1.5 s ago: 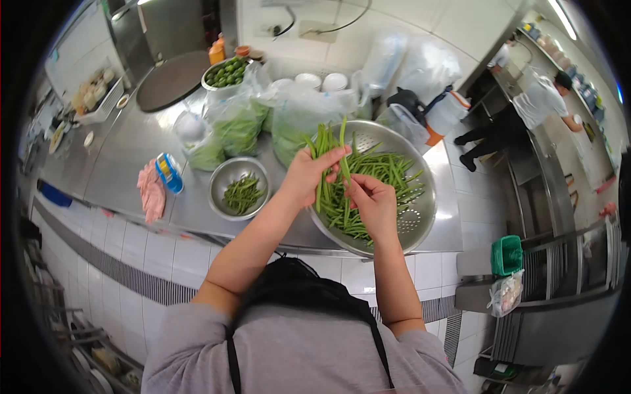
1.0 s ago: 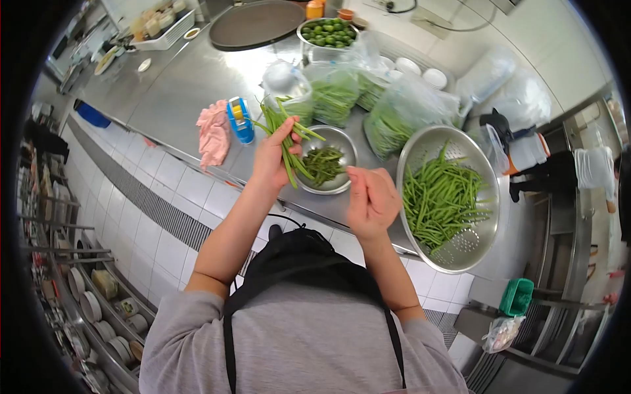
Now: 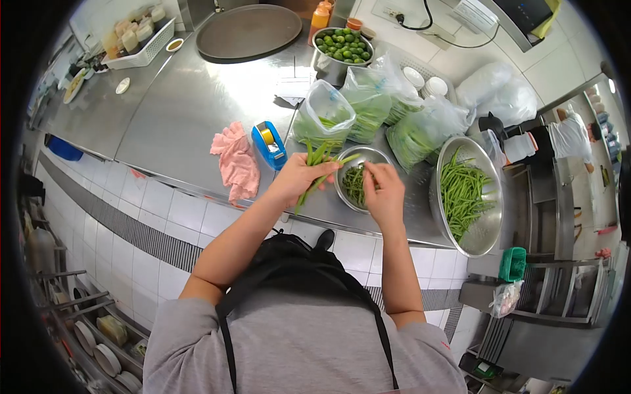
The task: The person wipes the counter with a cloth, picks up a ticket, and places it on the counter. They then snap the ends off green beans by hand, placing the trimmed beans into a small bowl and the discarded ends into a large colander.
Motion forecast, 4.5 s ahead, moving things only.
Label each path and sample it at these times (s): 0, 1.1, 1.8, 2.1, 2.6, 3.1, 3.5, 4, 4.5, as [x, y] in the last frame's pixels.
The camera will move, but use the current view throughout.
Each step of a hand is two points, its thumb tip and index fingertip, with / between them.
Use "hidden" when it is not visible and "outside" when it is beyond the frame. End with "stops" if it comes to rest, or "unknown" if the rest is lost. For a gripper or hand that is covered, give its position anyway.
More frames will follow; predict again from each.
bunch of green beans: [317, 167] [325, 167] [327, 179] [327, 183] [329, 184] [331, 189] [345, 179] [332, 174] [347, 174]
left hand: [337, 162]/[338, 165] [345, 168]/[345, 171] [342, 185]/[346, 188] [343, 190]/[346, 194] [340, 191]/[338, 197] [337, 202]/[328, 206] [360, 179]/[356, 194] [343, 177]/[339, 189] [358, 176]/[353, 187]
right hand: [367, 172]/[368, 165] [389, 165]/[389, 161] [348, 167]/[342, 161] [344, 171]/[339, 167] [352, 183]/[345, 179] [348, 202]/[352, 208] [372, 167]/[366, 178] [378, 171]/[380, 156] [378, 171]/[368, 174]

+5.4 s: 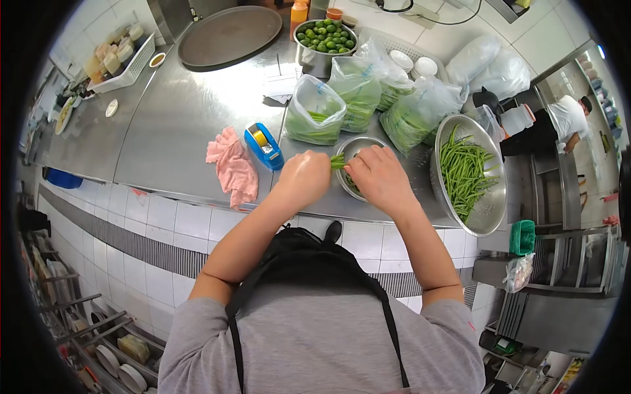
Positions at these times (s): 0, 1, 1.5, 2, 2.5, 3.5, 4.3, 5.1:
bunch of green beans: [333, 163] [329, 157] [342, 146] [356, 151] [350, 149] [351, 140] [355, 140] [354, 135]
left hand: [326, 168]/[316, 171] [340, 161]/[335, 170] [353, 134]/[357, 125] [366, 140]/[369, 128] [359, 137]/[356, 131] [363, 130]/[359, 125] [366, 130]/[362, 124] [361, 124]/[357, 118]
right hand: [354, 168]/[354, 162] [399, 154]/[396, 148] [384, 164]/[382, 159] [369, 168]/[371, 168] [391, 153]/[392, 151] [375, 157]/[380, 150] [383, 159]/[381, 157] [398, 148]/[410, 132]

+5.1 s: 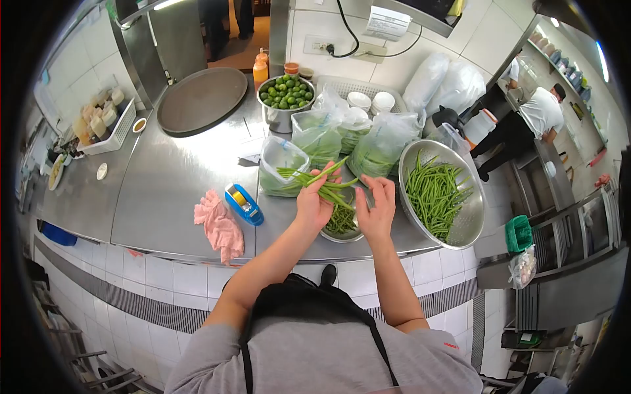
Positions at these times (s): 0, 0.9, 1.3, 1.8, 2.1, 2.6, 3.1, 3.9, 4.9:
bunch of green beans: [318, 184] [321, 185] [317, 182] [322, 186] [312, 183] [313, 186] [318, 183] [313, 182] [342, 203]
left hand: [323, 172]/[319, 168] [320, 166]/[325, 158] [317, 168]/[320, 161] [324, 172]/[325, 167] [306, 168]/[307, 162] [309, 172]/[311, 165] [317, 169]/[318, 163] [313, 168]/[316, 160] [335, 207]/[323, 165]
right hand: [358, 188]/[365, 172] [345, 209]/[347, 206] [342, 207]/[345, 197] [359, 192]/[358, 195] [353, 202]/[357, 198] [353, 200]/[351, 202] [344, 202]/[341, 202] [319, 236]/[321, 232] [356, 179]/[341, 181]

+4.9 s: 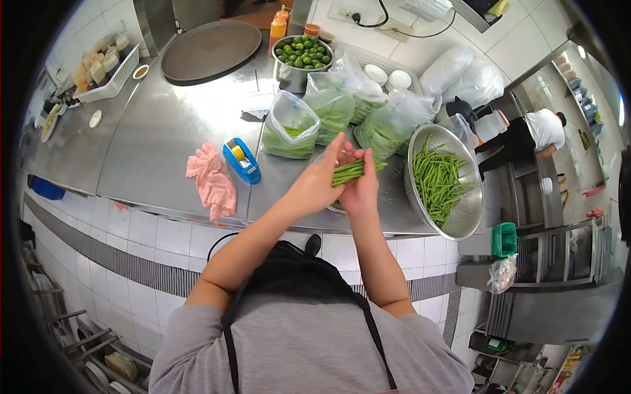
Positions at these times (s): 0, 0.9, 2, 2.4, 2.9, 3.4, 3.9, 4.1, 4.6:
bunch of green beans: [351, 171] [366, 175] hidden hidden hidden hidden hidden hidden hidden
bunch of green beans: hidden hidden hidden hidden hidden [455, 168] [453, 175] [430, 176] [335, 171]
left hand: [343, 175]/[338, 128] [334, 154]/[332, 151] [265, 103]/[272, 88] [337, 129]/[337, 134] [423, 173]/[426, 169] [462, 179]/[458, 182] [459, 172]/[457, 170] [420, 166]/[424, 162] [335, 177]/[339, 177]
right hand: [368, 149]/[354, 149] [365, 155]/[351, 154] [287, 108]/[293, 105] [462, 140]/[456, 135] [423, 200]/[429, 198] [460, 185]/[457, 187] [453, 202]/[451, 199] [449, 192]/[449, 189] [365, 180]/[362, 168]

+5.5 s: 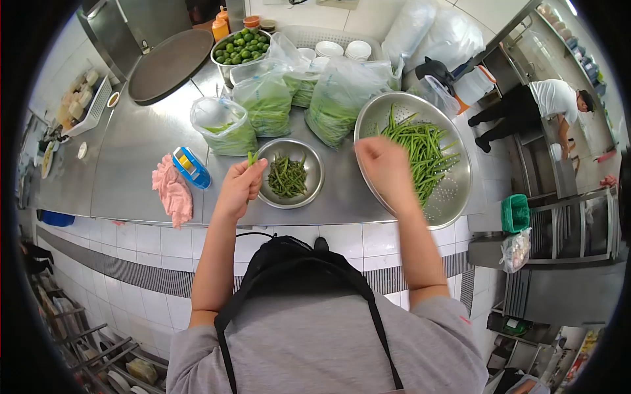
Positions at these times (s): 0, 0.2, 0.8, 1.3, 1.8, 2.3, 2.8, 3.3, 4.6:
bunch of green beans: [250, 163] [267, 165] [325, 145] [225, 145] [273, 169] [247, 151] [273, 157] [255, 157] [258, 152]
left hand: [263, 158]/[255, 174] [278, 160]/[268, 178] [340, 146]/[343, 140] [237, 127]/[244, 121] [286, 171]/[283, 173] [265, 142]/[272, 149] [296, 155]/[298, 159] [280, 148]/[282, 148] [280, 150]/[285, 146]
right hand: [359, 150]/[358, 144] [380, 157]/[382, 156] [344, 157]/[339, 153] [296, 171]/[293, 167] [298, 165]/[290, 161] [342, 165]/[340, 158] [384, 147]/[383, 144] [295, 178]/[297, 174] [388, 145]/[386, 144]

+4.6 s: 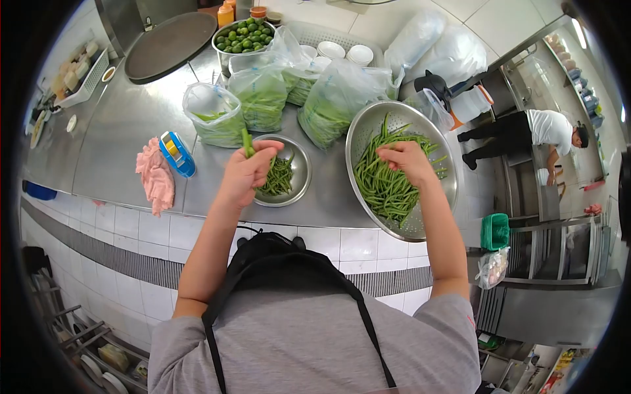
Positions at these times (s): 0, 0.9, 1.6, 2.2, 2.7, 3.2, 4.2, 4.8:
bunch of green beans: [248, 147] [256, 142] [225, 140] [214, 138] [234, 148] [222, 150] [236, 170] [222, 162]
left hand: [271, 146]/[277, 143] [264, 128]/[281, 129] [241, 128]/[246, 131] [226, 125]/[237, 131] [245, 140]/[257, 145] [233, 147]/[239, 156] [233, 176]/[231, 174] [231, 149]/[246, 142]
right hand: [379, 154]/[378, 153] [280, 170]/[280, 167] [259, 160]/[262, 154] [240, 163]/[243, 160] [245, 168]/[247, 168] [261, 171]/[264, 157] [249, 171]/[248, 169] [276, 169]/[280, 160]

